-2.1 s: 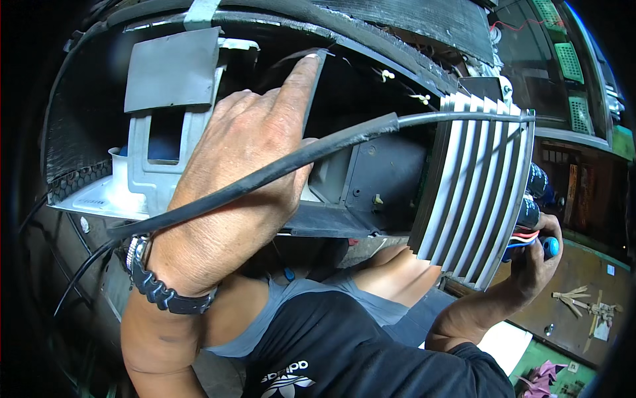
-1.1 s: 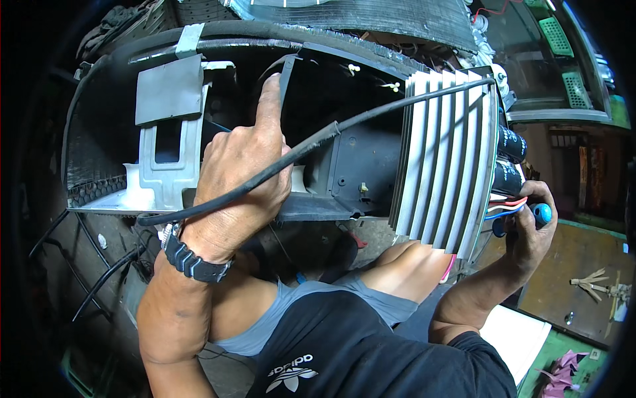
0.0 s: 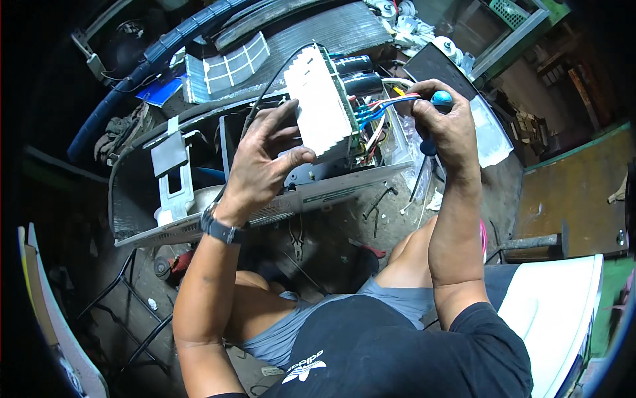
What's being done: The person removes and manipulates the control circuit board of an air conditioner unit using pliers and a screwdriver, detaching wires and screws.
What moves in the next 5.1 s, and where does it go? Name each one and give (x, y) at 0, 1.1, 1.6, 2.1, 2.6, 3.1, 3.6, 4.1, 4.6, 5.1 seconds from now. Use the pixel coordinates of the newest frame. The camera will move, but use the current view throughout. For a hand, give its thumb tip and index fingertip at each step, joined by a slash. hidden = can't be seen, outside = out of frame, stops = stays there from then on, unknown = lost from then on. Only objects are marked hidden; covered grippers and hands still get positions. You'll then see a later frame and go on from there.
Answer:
green circuit board with finned heat sink: (330, 101) (346, 90) (353, 103) (322, 117) (298, 101) (237, 108) (221, 118) (234, 108) (304, 112) (323, 92)
large blue and black screwdriver: (430, 137) (423, 142) (379, 214) (357, 220) (401, 185) (381, 213) (367, 208) (365, 208) hidden hidden
pliers with yellow and black handles: (297, 239) (297, 239) (297, 239) (297, 239) (297, 239) (297, 239) (297, 239) (297, 239) (296, 242) (311, 243)
left hand: (316, 158)/(295, 101) (340, 131)/(316, 86) (341, 102)/(349, 81) (301, 117)/(323, 95) (263, 140)/(260, 112) (220, 147)/(234, 130) (196, 155)/(214, 135) (194, 151)/(212, 133) (294, 163)/(272, 99) (318, 159)/(285, 89)
right hand: (413, 104)/(407, 97) (425, 100)/(427, 81) (375, 189)/(376, 183) (354, 223)/(352, 215) (389, 178)/(391, 175) (388, 191)/(387, 193) (370, 187)/(371, 188) (364, 198)/(378, 196) (303, 239)/(298, 232) (321, 250)/(321, 240)

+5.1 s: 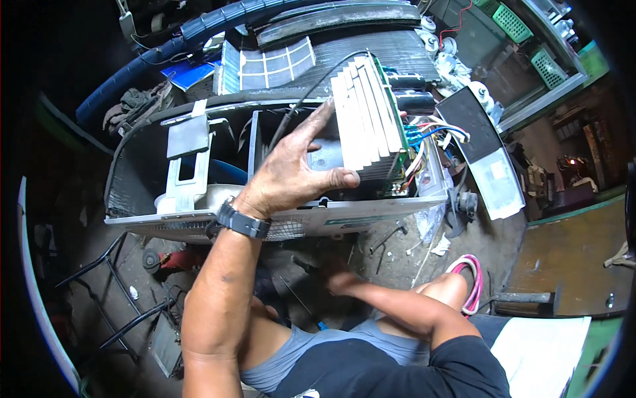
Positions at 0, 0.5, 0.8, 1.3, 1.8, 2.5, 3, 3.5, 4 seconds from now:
green circuit board with finned heat sink: (376, 114) (387, 124) (387, 123) (394, 127) (405, 126) stops
pliers with yellow and black handles: (312, 269) (369, 259) (313, 227) (315, 229) (336, 200) (335, 171) (335, 169) (325, 163) (333, 166)
left hand: (359, 188)/(331, 101) (344, 110)/(355, 103) (348, 104)/(353, 106) (362, 103)/(365, 101) (380, 93)/(371, 101) (364, 77)/(380, 83) (354, 74)/(377, 81) (351, 76)/(373, 87) (362, 77)/(382, 84)
right hand: (321, 278)/(322, 268) (409, 296)/(394, 291) (352, 272)/(326, 250) (335, 270)/(325, 230) (367, 223)/(367, 206) (355, 191)/(364, 177) (349, 197)/(356, 164) (343, 197)/(350, 168) (344, 191)/(355, 178)

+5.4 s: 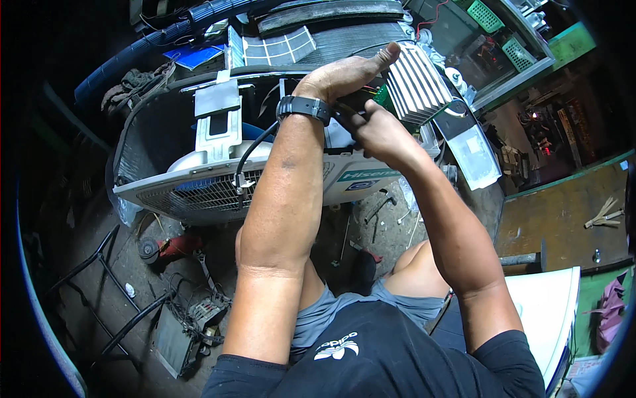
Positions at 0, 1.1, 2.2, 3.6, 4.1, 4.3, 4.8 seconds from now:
green circuit board with finned heat sink: (415, 88) hidden (397, 59) (402, 64) (392, 67) (389, 64) (394, 65)
pliers with yellow and black handles: (350, 115) (375, 106) hidden (369, 110) (368, 121) stops
left hand: (394, 52)/(377, 70) (367, 51)/(365, 74) (353, 44)/(359, 80) (362, 49)/(375, 76) (366, 52)/(377, 78) (365, 50)/(379, 75) (361, 50)/(376, 75)
right hand: (346, 117)/(358, 121) (415, 103)/(396, 92) (386, 126)/(391, 118) (397, 140)/(396, 122) (394, 136)/(399, 132) (389, 131)/(393, 128) (393, 137)/(399, 135)

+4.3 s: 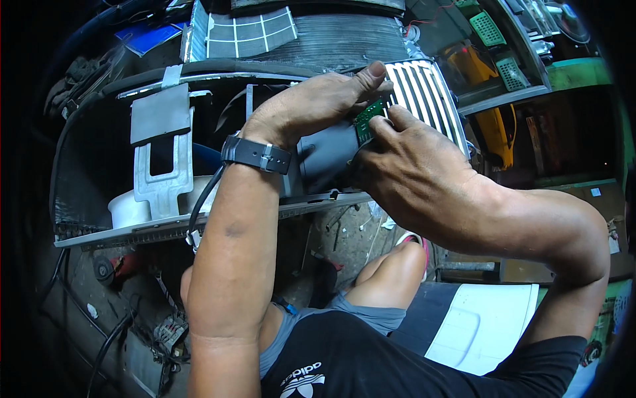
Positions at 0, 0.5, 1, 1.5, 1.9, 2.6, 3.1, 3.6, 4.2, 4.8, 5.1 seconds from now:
green circuit board with finned heat sink: (417, 101) (423, 103) (409, 114) (390, 120) (390, 120) (390, 120) (328, 123) (313, 125) (353, 114) (358, 116) (349, 117)
pliers with yellow and black handles: (360, 154) (359, 160) (365, 185) (362, 197) (359, 200) (356, 204) (381, 232) (379, 237) (376, 252) (412, 237) (437, 193)
left hand: (393, 76)/(384, 97) (385, 73)/(380, 94) (371, 92)/(358, 86) (285, 107)/(256, 83) (245, 137)/(228, 129) (256, 137)/(232, 132) (253, 146)/(243, 138) (256, 178)/(244, 125) (255, 143)/(230, 129) (245, 174)/(212, 135) (230, 177)/(210, 135)
right hand: (389, 179)/(392, 173) (393, 188)/(398, 182) (397, 220)/(398, 203) (403, 235)/(403, 219) (402, 236)/(399, 219) (399, 229)/(397, 212) (397, 249)/(403, 235) (406, 247)/(405, 237) (406, 261)/(399, 250) (442, 243)/(435, 233) (460, 216)/(457, 203)

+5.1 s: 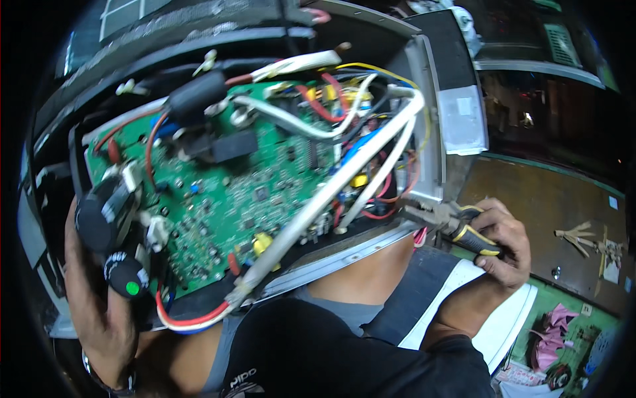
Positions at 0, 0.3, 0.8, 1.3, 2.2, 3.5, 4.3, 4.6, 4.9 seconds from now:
green circuit board with finned heat sink: (214, 189) (173, 206) (161, 243) (161, 237) (194, 267) (215, 257) (162, 252) (171, 250) (177, 250)
large blue and black screwdriver: hidden hidden hidden hidden hidden hidden (425, 222) (536, 334) outside
pliers with yellow and black handles: (455, 223) (418, 246) (383, 263) (353, 304) (362, 307) (269, 253) stops
left hand: (118, 260)/(84, 198) (128, 265)/(85, 198) (138, 249)/(93, 178) (141, 236)/(99, 169) (130, 228)/(93, 166) (135, 221)/(88, 156) (134, 235)/(91, 171) (134, 230)/(92, 165) (137, 229)/(91, 153)
right hand: (477, 278)/(479, 248) (465, 282)/(470, 253) (466, 267)/(477, 224) (421, 308)/(450, 275) (409, 319)/(437, 297) (280, 191)/(285, 179) (424, 226)/(452, 197) (575, 377)/(599, 342) unknown

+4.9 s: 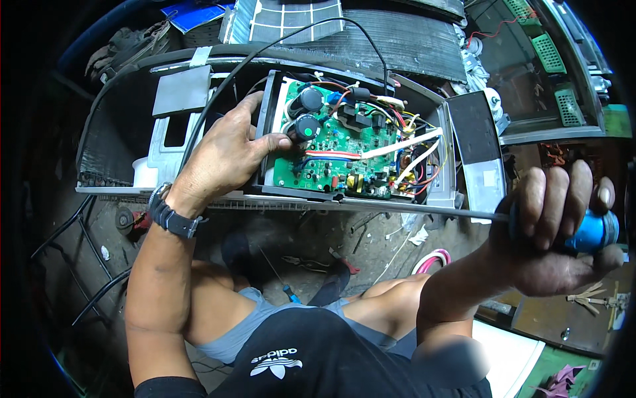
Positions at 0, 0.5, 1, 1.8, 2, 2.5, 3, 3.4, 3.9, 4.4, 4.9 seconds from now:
large blue and black screwdriver: (512, 219) (502, 212) (482, 242) (491, 221) (474, 221) (479, 237) (483, 190) (483, 220) (453, 202) (437, 212) (456, 212)
right hand: (614, 260)/(606, 198) (608, 283)/(573, 118) (555, 317)/(505, 129) (572, 282)/(536, 133) (531, 291)/(518, 138) (538, 282)/(545, 134) (590, 242)/(507, 108) (592, 285)/(492, 134) (572, 265)/(483, 124) (577, 250)/(476, 130) (580, 218)/(488, 128)

